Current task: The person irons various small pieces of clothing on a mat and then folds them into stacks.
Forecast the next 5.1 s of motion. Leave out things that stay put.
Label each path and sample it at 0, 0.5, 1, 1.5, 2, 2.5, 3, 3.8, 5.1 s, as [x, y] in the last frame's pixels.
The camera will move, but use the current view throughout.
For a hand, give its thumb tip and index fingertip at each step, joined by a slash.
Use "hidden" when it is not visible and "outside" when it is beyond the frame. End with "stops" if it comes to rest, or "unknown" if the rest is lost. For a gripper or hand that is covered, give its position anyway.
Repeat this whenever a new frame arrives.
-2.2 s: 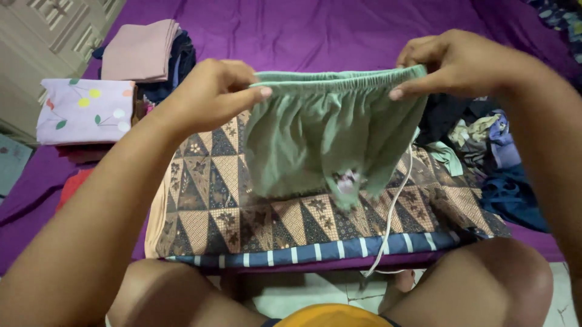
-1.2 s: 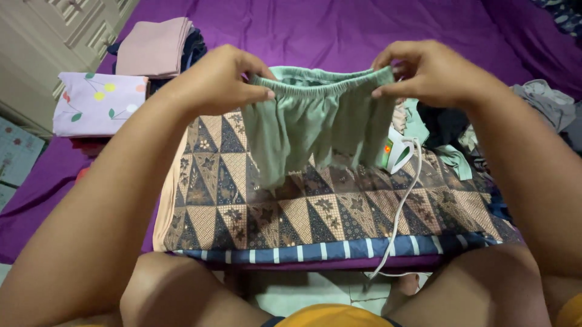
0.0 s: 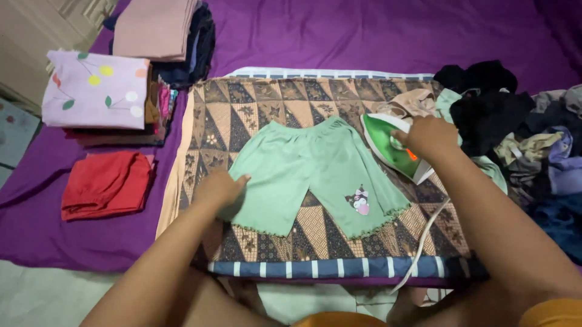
mint green shorts: [311, 173] [298, 176] [263, 178] [281, 169] [283, 172] [291, 170] [272, 184] [279, 188] [289, 176]
green and white clothes iron: [397, 147] [339, 127] [264, 124] [221, 173] [193, 215] [275, 228] [304, 172] [284, 158] [328, 160]
left hand: [250, 179]/[222, 174] [234, 172]/[221, 173] [217, 172]/[214, 176] [196, 214]/[195, 221] [150, 157]/[150, 164] [216, 174]/[214, 177] [283, 227]/[276, 206] [286, 248]/[274, 244] [290, 190]/[276, 164]
right hand: [392, 135]/[419, 131] [318, 111]/[348, 110] [241, 109]/[263, 106] [197, 161]/[225, 157] [164, 211]/[194, 199] [253, 231]/[281, 215] [284, 163]/[310, 158] [268, 151]/[292, 144] [310, 148]/[335, 147]

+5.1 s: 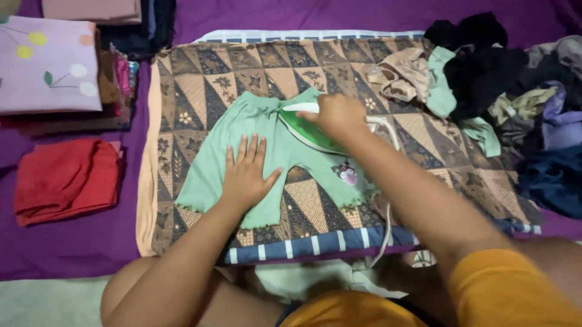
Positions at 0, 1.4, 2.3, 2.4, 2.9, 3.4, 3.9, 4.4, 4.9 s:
mint green shorts: [277, 150] [272, 137] [274, 136] [275, 136] [273, 138] [274, 137] [280, 139] stops
green and white clothes iron: [318, 129] [410, 114] [410, 114] [410, 114] [410, 114] [410, 114] [410, 114] [410, 114] [404, 117]
left hand: [281, 166]/[262, 138] [327, 192]/[322, 188] [334, 192]/[337, 184] [362, 202]/[352, 180] [329, 217]/[317, 207] [337, 183]/[326, 175] [327, 185]/[328, 183] [326, 219]/[323, 210] [275, 168]/[260, 156]
right hand: [298, 117]/[325, 115] [375, 143]/[376, 138] [386, 140]/[384, 132] [384, 138]/[383, 135] [385, 145]/[388, 141] [388, 149]/[382, 145] [401, 139]/[398, 127] [401, 157]/[400, 155] [393, 102]/[420, 104]

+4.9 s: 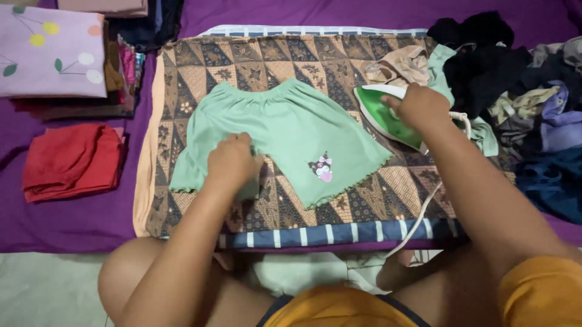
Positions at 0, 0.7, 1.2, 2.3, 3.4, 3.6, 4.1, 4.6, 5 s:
mint green shorts: [273, 136] [258, 136] [268, 134] [259, 139] [264, 140] [265, 139] [263, 142] [258, 142] [265, 136]
green and white clothes iron: [396, 116] [273, 89] [372, 135] [299, 134] [336, 198] [386, 175] [341, 115] [308, 130] [419, 106]
left hand: [264, 161]/[251, 149] [262, 157]/[248, 147] [263, 158]/[249, 148] [242, 163]/[236, 158] [220, 157]/[226, 156] [248, 157]/[245, 151] [313, 236]/[312, 220] [312, 247]/[309, 214] [305, 189]/[304, 186]
right hand: [385, 100]/[413, 103] [255, 74]/[283, 76] [356, 112]/[390, 123] [289, 132]/[305, 115] [320, 202]/[354, 187] [369, 169]/[394, 163] [328, 111]/[364, 103] [288, 128]/[318, 114] [394, 79]/[431, 86]

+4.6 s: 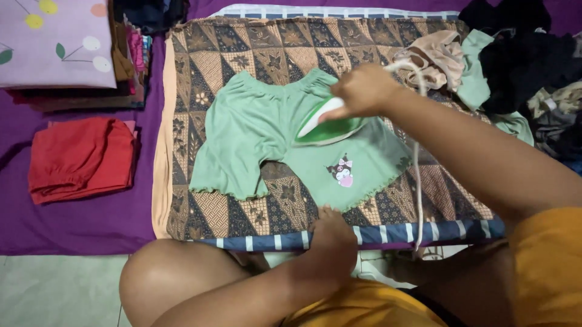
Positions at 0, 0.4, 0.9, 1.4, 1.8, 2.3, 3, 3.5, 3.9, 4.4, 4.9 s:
mint green shorts: [289, 136] [299, 130] [299, 130] [294, 133] [334, 140] [444, 158] [528, 221] [478, 194] [448, 159] [437, 143] [381, 106]
green and white clothes iron: [335, 121] [452, 96] [463, 99] stops
left hand: [344, 246]/[339, 211] [337, 186]/[336, 183] [300, 142]/[298, 128] [252, 111]/[230, 111] [321, 143]/[298, 94] [389, 193]/[392, 145] [543, 134]/[513, 93] [538, 127]/[520, 59] [529, 103]/[519, 46] [511, 89]/[503, 52] [383, 5]/outside
right hand: [322, 121]/[355, 106] [436, 68]/[475, 76] [358, 115]/[358, 112] [319, 80]/[330, 81] [336, 94]/[335, 90] [397, 126]/[405, 102] [548, 127]/[577, 115] [463, 146]/[485, 138] [446, 126]/[444, 114] [413, 147]/[411, 138] [429, 140]/[427, 132]

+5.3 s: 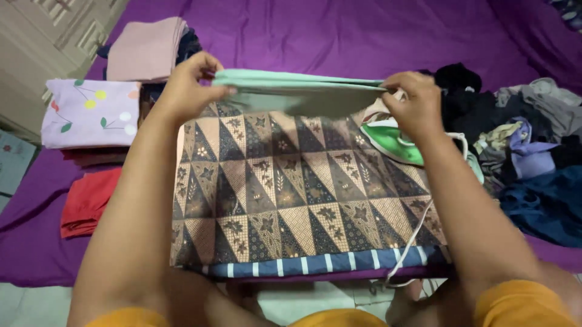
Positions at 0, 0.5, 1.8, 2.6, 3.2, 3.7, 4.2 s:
mint green shorts: [300, 91] [301, 163] [293, 161] stops
green and white clothes iron: [396, 143] [396, 143] [360, 139] [243, 183] [357, 184] [307, 140] [401, 139]
left hand: [230, 99]/[224, 78] [245, 180]/[238, 170] [239, 155]/[235, 167] [177, 118]/[180, 132] [286, 178]/[274, 154] [286, 178]/[267, 154] [284, 170]/[265, 151]
right hand: [380, 96]/[380, 89] [382, 170]/[382, 155] [345, 121]/[370, 125] [224, 177]/[250, 173] [357, 182]/[377, 174] [299, 129]/[322, 133] [379, 135]/[394, 125]

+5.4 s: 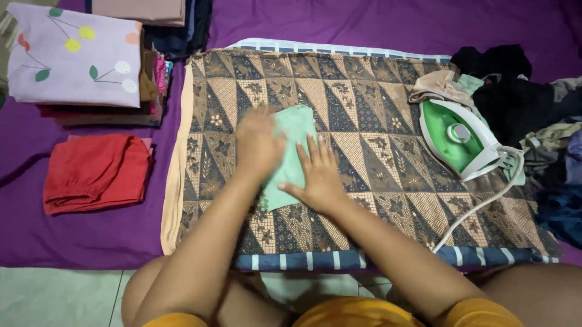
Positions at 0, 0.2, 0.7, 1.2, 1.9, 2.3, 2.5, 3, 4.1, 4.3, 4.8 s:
mint green shorts: [287, 156] [286, 152] [291, 152] [292, 155] [289, 158] [289, 158] [289, 154] [285, 148] [356, 128] [369, 133] [342, 167]
green and white clothes iron: [459, 139] [459, 139] [459, 139] [455, 135] [269, 122] [281, 114] [313, 114] [270, 193] [419, 163] [431, 169] [367, 143]
left hand: [283, 134]/[270, 115] [312, 151]/[304, 133] [331, 174]/[308, 134] [280, 125]/[262, 106] [244, 136]/[238, 131] [241, 138]/[231, 129] [245, 137]/[236, 132] [245, 133]/[234, 127] [354, 120]/[341, 98] [342, 143]/[324, 121] [331, 199]/[315, 190]
right hand: [277, 181]/[298, 146] [289, 184]/[308, 143] [308, 108]/[310, 99] [435, 109]/[471, 103] [254, 109]/[280, 104] [265, 111]/[289, 101] [298, 105]/[324, 101] [256, 203]/[276, 184] [393, 138]/[419, 145] [397, 140]/[421, 145] [339, 132]/[365, 132]

